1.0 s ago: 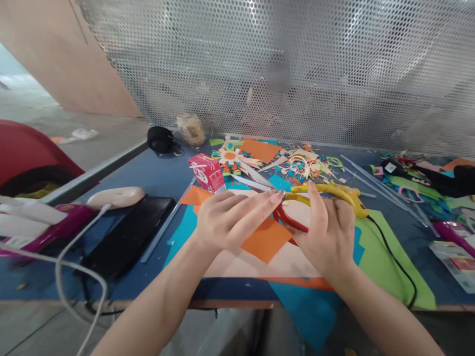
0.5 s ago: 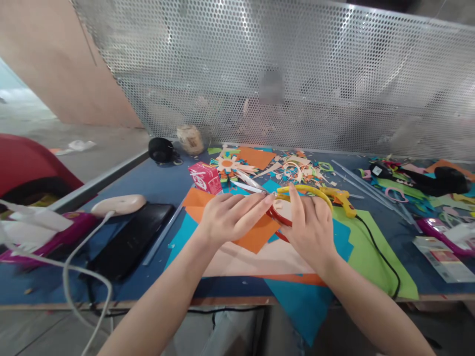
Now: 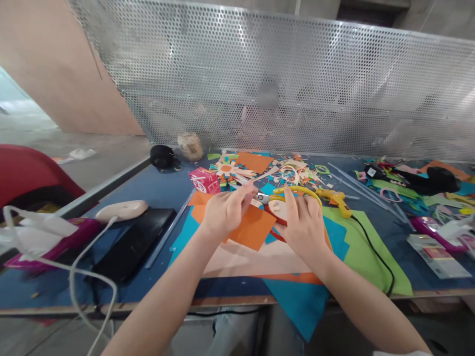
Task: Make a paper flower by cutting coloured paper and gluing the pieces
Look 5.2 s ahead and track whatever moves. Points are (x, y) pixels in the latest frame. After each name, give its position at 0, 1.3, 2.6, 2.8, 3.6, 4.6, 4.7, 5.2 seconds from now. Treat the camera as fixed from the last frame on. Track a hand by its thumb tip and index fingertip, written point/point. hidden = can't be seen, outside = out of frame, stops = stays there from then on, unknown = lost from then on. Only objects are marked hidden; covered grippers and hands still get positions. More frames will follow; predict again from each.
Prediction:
red and yellow handled scissors: (270, 200) (310, 176) (318, 179) (316, 181) (308, 186) (299, 188) stops
notched orange paper sheet: (243, 222) (252, 213) (298, 169) (295, 170) (274, 184) (241, 167) (240, 165) (233, 163)
left hand: (251, 194)/(255, 190) (252, 170)/(272, 174) (302, 265)/(309, 267) (275, 218)/(268, 226) (263, 186)/(264, 183) (237, 177)/(234, 172) (236, 177)/(233, 172) (234, 175)/(229, 172)
right hand: (277, 213)/(285, 184) (302, 182)/(314, 176) (309, 183)/(327, 177) (306, 183)/(324, 177) (291, 194)/(307, 180) (287, 192)/(301, 187) (287, 192)/(301, 187) (296, 181)/(292, 197)

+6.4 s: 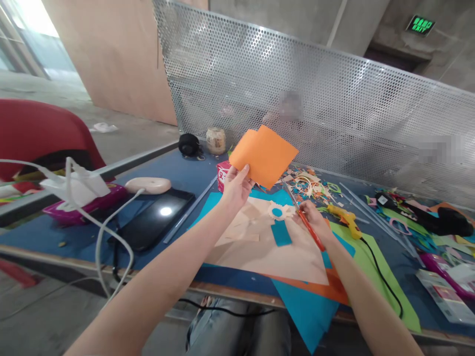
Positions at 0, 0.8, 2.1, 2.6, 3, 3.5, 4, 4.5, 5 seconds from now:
red and yellow handled scissors: (300, 211) (319, 202) (324, 200) (322, 201) (315, 204) (298, 217) stops
notched orange paper sheet: (263, 156) (283, 179) (282, 171) (276, 184) (255, 168) (253, 172) (250, 172) stops
left hand: (252, 165)/(247, 160) (276, 189)/(276, 183) (277, 187)/(273, 179) (285, 200)/(284, 211) (271, 178)/(268, 183) (273, 184)/(270, 201) stops
right hand: (290, 217)/(298, 213) (306, 203)/(314, 203) (309, 201)/(318, 200) (304, 206)/(315, 198) (302, 207)/(314, 202) (286, 221)/(295, 216) stops

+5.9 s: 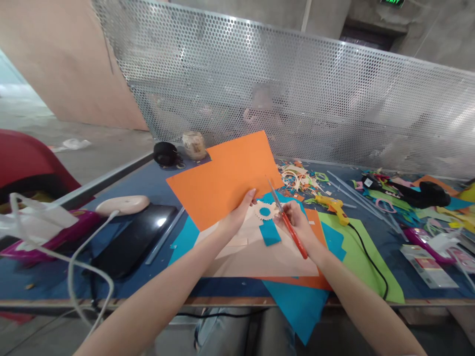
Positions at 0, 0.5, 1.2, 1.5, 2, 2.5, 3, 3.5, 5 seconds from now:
notched orange paper sheet: (226, 179) (226, 179) (251, 170) (249, 172) (235, 182) (234, 183) (235, 182) (236, 183) (251, 191)
left hand: (252, 189)/(250, 206) (252, 188)/(251, 205) (252, 190)/(252, 200) (253, 189)/(252, 201) (258, 192)/(255, 208) (256, 191)/(253, 207) (256, 192)/(253, 207) (259, 193)/(255, 208) (270, 204)/(269, 214)
right hand: (271, 219)/(283, 214) (272, 218)/(284, 214) (274, 215)/(285, 216) (273, 215)/(285, 217) (273, 216)/(283, 215) (272, 216)/(284, 216) (273, 215)/(284, 216) (274, 214)/(285, 215) (276, 208)/(286, 210)

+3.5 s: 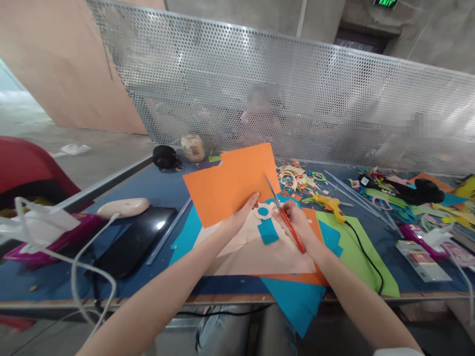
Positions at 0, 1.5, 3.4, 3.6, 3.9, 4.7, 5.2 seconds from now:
red and yellow handled scissors: (281, 211) (287, 207) (297, 196) (313, 191) (308, 195) (287, 197) (285, 204)
notched orange paper sheet: (233, 184) (248, 191) (264, 198) (287, 183) (287, 198) (305, 204) (305, 204)
orange paper strip: hidden hidden hidden (270, 227) (278, 219) (268, 199) (272, 208)
left hand: (256, 193)/(253, 208) (267, 203)/(266, 213) (273, 217)/(272, 206) (271, 236)/(275, 219) (272, 222)/(278, 221) (261, 194)/(257, 199) (267, 204)/(265, 199)
right hand: (271, 213)/(282, 214) (273, 207)/(283, 209) (285, 201)/(297, 197) (302, 193)/(312, 191) (305, 195)/(315, 193) (275, 206)/(285, 199) (273, 211)/(283, 204)

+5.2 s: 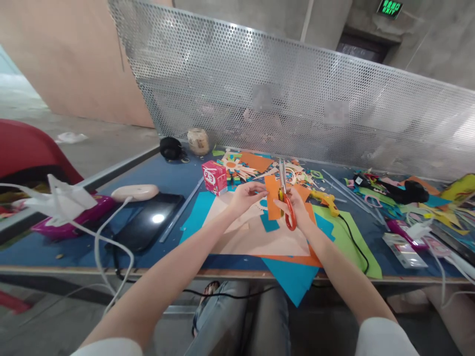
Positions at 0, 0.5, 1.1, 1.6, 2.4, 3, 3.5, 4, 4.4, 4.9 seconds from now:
red and yellow handled scissors: (285, 195) (289, 193) (293, 194) (285, 196) (302, 189) (303, 189) (293, 192) (283, 200) stops
orange paper strip: (273, 198) (277, 201) (279, 200) (275, 207) (277, 199) (284, 191) (274, 192) (261, 176) stops
left hand: (269, 194)/(267, 190) (272, 196)/(269, 188) (274, 197)/(270, 189) (268, 193)/(267, 190) (270, 197)/(262, 197) (272, 197)/(268, 198) (272, 194)/(266, 197) (258, 180)/(254, 181) stops
right hand: (274, 201)/(283, 195) (278, 197)/(287, 194) (281, 197)/(290, 193) (276, 202)/(283, 196) (291, 191)/(299, 189) (287, 189)/(299, 188) (280, 197)/(291, 191) (274, 206)/(283, 200) stops

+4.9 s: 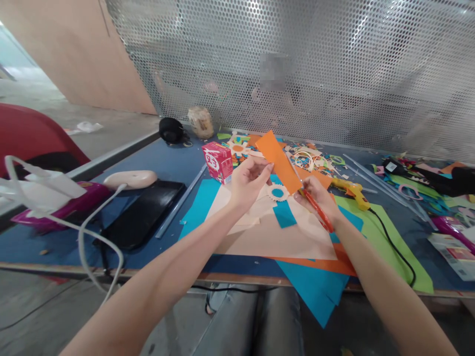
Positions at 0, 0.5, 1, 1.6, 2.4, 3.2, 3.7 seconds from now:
left hand: (275, 165)/(269, 168) (274, 165)/(268, 169) (271, 164)/(266, 168) (272, 166)/(267, 170) (274, 167)/(269, 173) (281, 171)/(273, 175) (283, 172)/(274, 175)

